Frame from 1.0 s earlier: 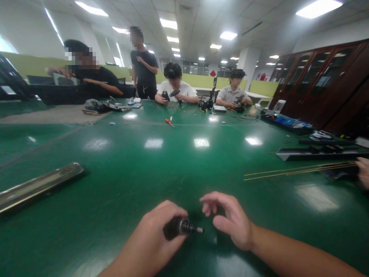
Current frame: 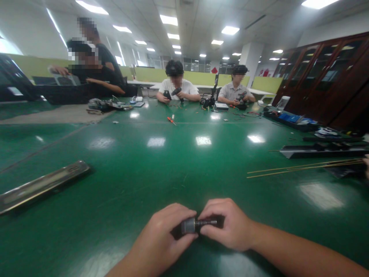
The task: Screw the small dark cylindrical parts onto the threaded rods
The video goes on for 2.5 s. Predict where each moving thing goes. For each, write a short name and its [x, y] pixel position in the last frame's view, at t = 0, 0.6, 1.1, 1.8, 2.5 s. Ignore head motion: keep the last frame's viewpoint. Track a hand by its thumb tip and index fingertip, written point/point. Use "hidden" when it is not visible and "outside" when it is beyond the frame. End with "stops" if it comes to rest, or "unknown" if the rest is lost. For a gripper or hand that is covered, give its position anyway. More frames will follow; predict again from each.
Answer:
left hand: [192, 231]/[200, 220] [191, 229]/[197, 221] [190, 228]/[196, 219] [187, 225]/[194, 216] [184, 222]/[191, 212]
right hand: [200, 234]/[198, 227] [202, 231]/[200, 227] [203, 230]/[201, 225] [201, 232]/[201, 223] [203, 226]/[204, 222]

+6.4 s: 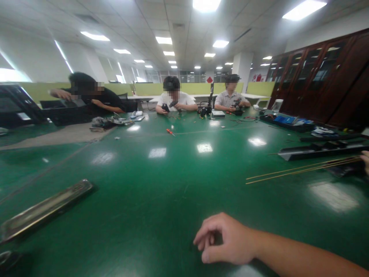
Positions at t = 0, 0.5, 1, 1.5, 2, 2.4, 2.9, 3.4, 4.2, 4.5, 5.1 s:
threaded metal rod with dark cylindrical part: [7, 259] [88, 225] [133, 205] [191, 240] [199, 244] [199, 245] [198, 244] [196, 244] [194, 242] [193, 241] [193, 239]
right hand: [200, 269]/[193, 248] [200, 272]/[192, 251] [201, 232]/[196, 223] [207, 228]/[201, 217] [205, 255]/[201, 245] [207, 256]/[203, 247] [207, 253]/[204, 247] [208, 251]/[204, 247] [206, 247]/[206, 245] [206, 246]/[206, 244] [207, 242]/[207, 241]

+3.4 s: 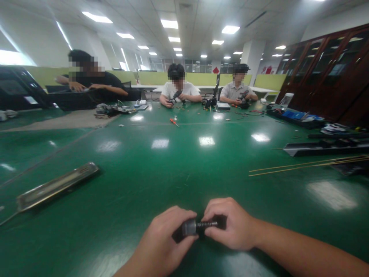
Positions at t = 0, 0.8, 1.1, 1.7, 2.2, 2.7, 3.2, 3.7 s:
threaded metal rod with dark cylindrical part: [196, 227] [194, 225] [193, 224] [193, 222] [192, 220] [192, 219] [192, 217] [192, 220]
left hand: [191, 232]/[198, 223] [189, 228]/[195, 221] [188, 227]/[193, 221] [187, 226]/[193, 218] [186, 224]/[191, 215] stops
right hand: [207, 234]/[204, 230] [206, 230]/[206, 228] [206, 229]/[206, 227] [206, 226]/[206, 225] [207, 224]/[208, 223] stops

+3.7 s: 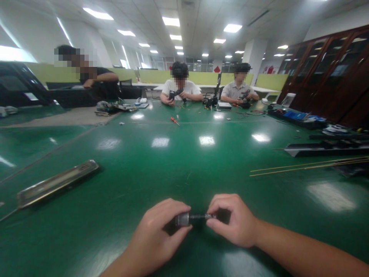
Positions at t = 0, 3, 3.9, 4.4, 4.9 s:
right hand: [208, 223]/[209, 222] [209, 265]/[194, 239] [211, 276]/[194, 245] outside/[193, 249] [211, 203]/[205, 200]

